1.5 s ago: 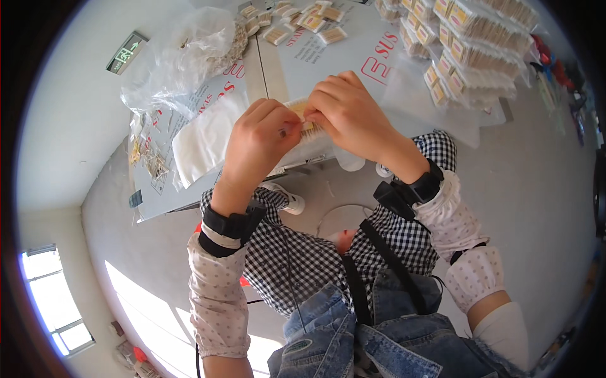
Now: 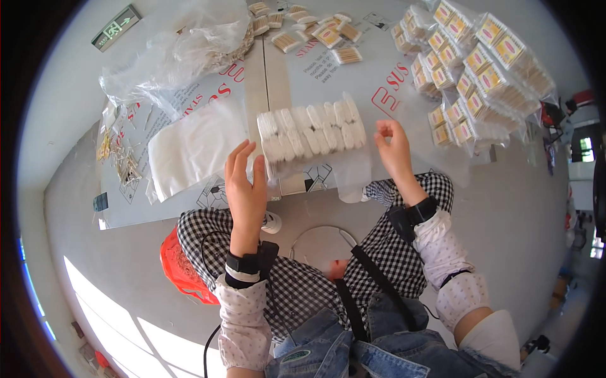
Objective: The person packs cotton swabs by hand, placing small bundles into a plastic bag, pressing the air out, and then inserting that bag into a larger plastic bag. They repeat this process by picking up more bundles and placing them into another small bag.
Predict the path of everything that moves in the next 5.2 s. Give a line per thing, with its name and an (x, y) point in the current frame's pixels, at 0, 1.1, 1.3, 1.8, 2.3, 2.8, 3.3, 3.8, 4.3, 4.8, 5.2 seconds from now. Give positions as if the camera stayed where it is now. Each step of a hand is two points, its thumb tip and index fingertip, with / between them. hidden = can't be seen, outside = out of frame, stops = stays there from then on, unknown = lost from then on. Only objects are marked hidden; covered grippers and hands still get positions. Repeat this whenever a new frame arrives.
clear plastic bag filled with cotton swab packs: (312, 133) (305, 145) (305, 146) (300, 140) stops
left hand: (262, 158)/(254, 144) (319, 200)/(321, 157) (317, 199)/(317, 158) (289, 163)/(273, 144) (281, 157)/(274, 158) (284, 168)/(279, 171) (289, 178)/(279, 174) (286, 192)/(281, 188) (292, 130)/(276, 102) (295, 138)/(282, 109) (260, 131)/(266, 127)
right hand: (372, 130)/(372, 125) (316, 134)/(317, 118) (316, 134)/(316, 117) (328, 137)/(328, 126) (319, 153)/(324, 147) (318, 158)/(328, 151) (316, 166)/(327, 152) (328, 179)/(335, 171) (310, 99)/(318, 84) (298, 108)/(310, 89) (310, 128)/(322, 127)

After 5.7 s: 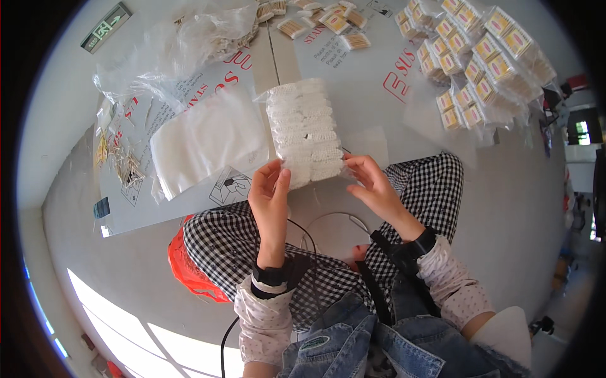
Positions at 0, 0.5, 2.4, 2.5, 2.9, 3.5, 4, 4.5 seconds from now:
left hand: (285, 169)/(279, 158) (295, 184)/(289, 185) (298, 183)/(297, 178) (299, 182)/(298, 178) (300, 171)/(296, 174) (311, 146)/(285, 121) (314, 129)/(301, 100) (299, 111)/(287, 87)
right hand: (349, 186)/(347, 161) (329, 173)/(343, 154) (330, 185)/(321, 176) (331, 185)/(322, 176) (331, 192)/(321, 178) (325, 140)/(340, 111) (319, 127)/(316, 99) (315, 123)/(313, 98)

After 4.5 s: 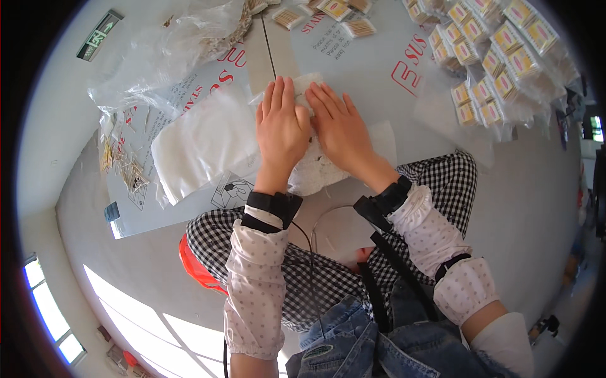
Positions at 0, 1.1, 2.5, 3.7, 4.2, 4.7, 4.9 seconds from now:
clear plastic bag filled with cotton swab packs: (309, 135) (291, 161) (301, 154) (327, 174) (320, 164) (320, 164) (322, 176)
left hand: (298, 109)/(285, 83) (283, 204)/(252, 157) (321, 185)/(269, 158) (300, 205)/(287, 185) (288, 194)/(289, 193) (298, 197)/(292, 191) (328, 209)/(291, 199)
right hand: (316, 122)/(314, 94) (342, 153)/(299, 108) (300, 179)/(277, 146) (361, 195)/(346, 181) (328, 212)/(309, 183) (332, 211)/(312, 183) (357, 189)/(365, 148)

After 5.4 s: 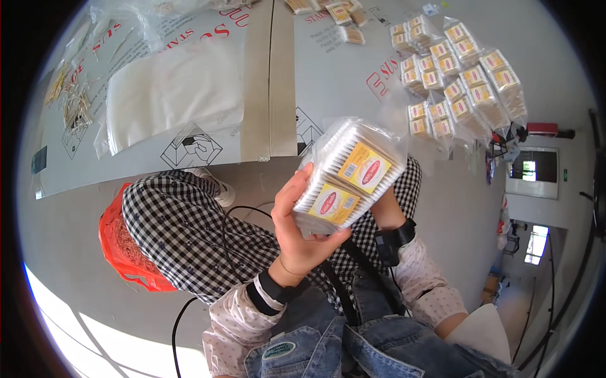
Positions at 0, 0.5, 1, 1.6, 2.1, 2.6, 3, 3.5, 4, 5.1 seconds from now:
clear plastic bag filled with cotton swab packs: (352, 175) (365, 216) (395, 273) (411, 270) (426, 229) (423, 238) (412, 206) (419, 258) (400, 263) (378, 317)
left hand: (346, 222)/(302, 181) (387, 290)/(321, 232) (413, 343)/(384, 290) (410, 353)/(417, 268) (418, 273)/(418, 276) (424, 286)/(421, 295) (413, 329)/(421, 296) (378, 259)/(355, 212) (338, 301)/(320, 222) (332, 351)/(301, 271)
right hand: (374, 146)/(362, 133) (419, 225)/(375, 192) (435, 270)/(412, 211) (443, 267)/(418, 217) (430, 245)/(413, 217) (428, 248)/(406, 224) (447, 251)/(431, 226) (464, 273)/(460, 238) (462, 270)/(453, 232) (421, 314)/(453, 243)

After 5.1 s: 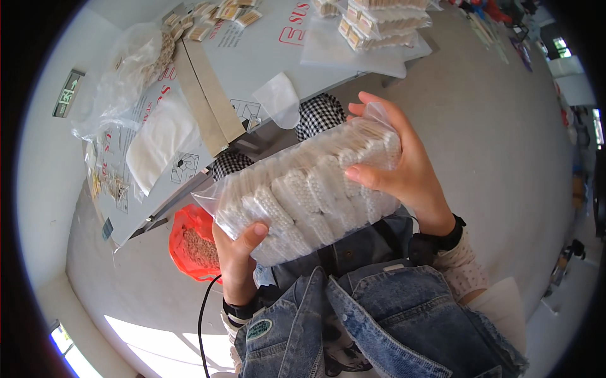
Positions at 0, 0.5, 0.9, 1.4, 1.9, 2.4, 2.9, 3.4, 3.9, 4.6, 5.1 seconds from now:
clear plastic bag filled with cotton swab packs: (308, 192) (310, 208) (309, 219) (318, 228) (306, 202) (304, 203) (305, 200) (301, 195) (299, 194) (314, 208) (314, 208)
left hand: (262, 224)/(248, 182) (285, 229)/(263, 196) (295, 238)/(270, 204) (309, 249)/(280, 209) (266, 229)/(264, 203) (263, 233)/(261, 205) (253, 233)/(254, 205) (243, 236)/(246, 204) (237, 237)/(244, 204) (244, 234)/(253, 203) (243, 242)/(252, 207)
right hand: (348, 173)/(362, 99) (342, 183)/(356, 104) (323, 205)/(320, 135) (317, 222)/(304, 165) (338, 271)/(307, 266) (338, 268)/(307, 264) (349, 248)/(326, 240) (362, 231)/(340, 222) (371, 225)/(353, 217) (377, 205)/(352, 153) (383, 198)/(359, 149)

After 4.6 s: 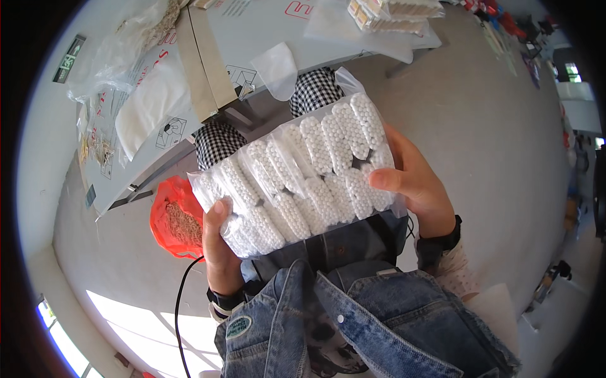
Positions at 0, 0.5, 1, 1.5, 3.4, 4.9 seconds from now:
clear plastic bag filled with cotton swab packs: (298, 178) (299, 177) (300, 176) (300, 162) (268, 110) (266, 122)
left hand: (216, 201)/(234, 172) (214, 210)/(232, 176) (218, 209)/(241, 171) (213, 188)/(242, 161) (214, 151)/(211, 127) (210, 165)/(202, 138)
right hand: (374, 173)/(349, 120) (381, 167)/(357, 116) (385, 153)/(360, 123) (383, 140)/(361, 118) (322, 83)/(322, 57) (355, 125)/(330, 63)

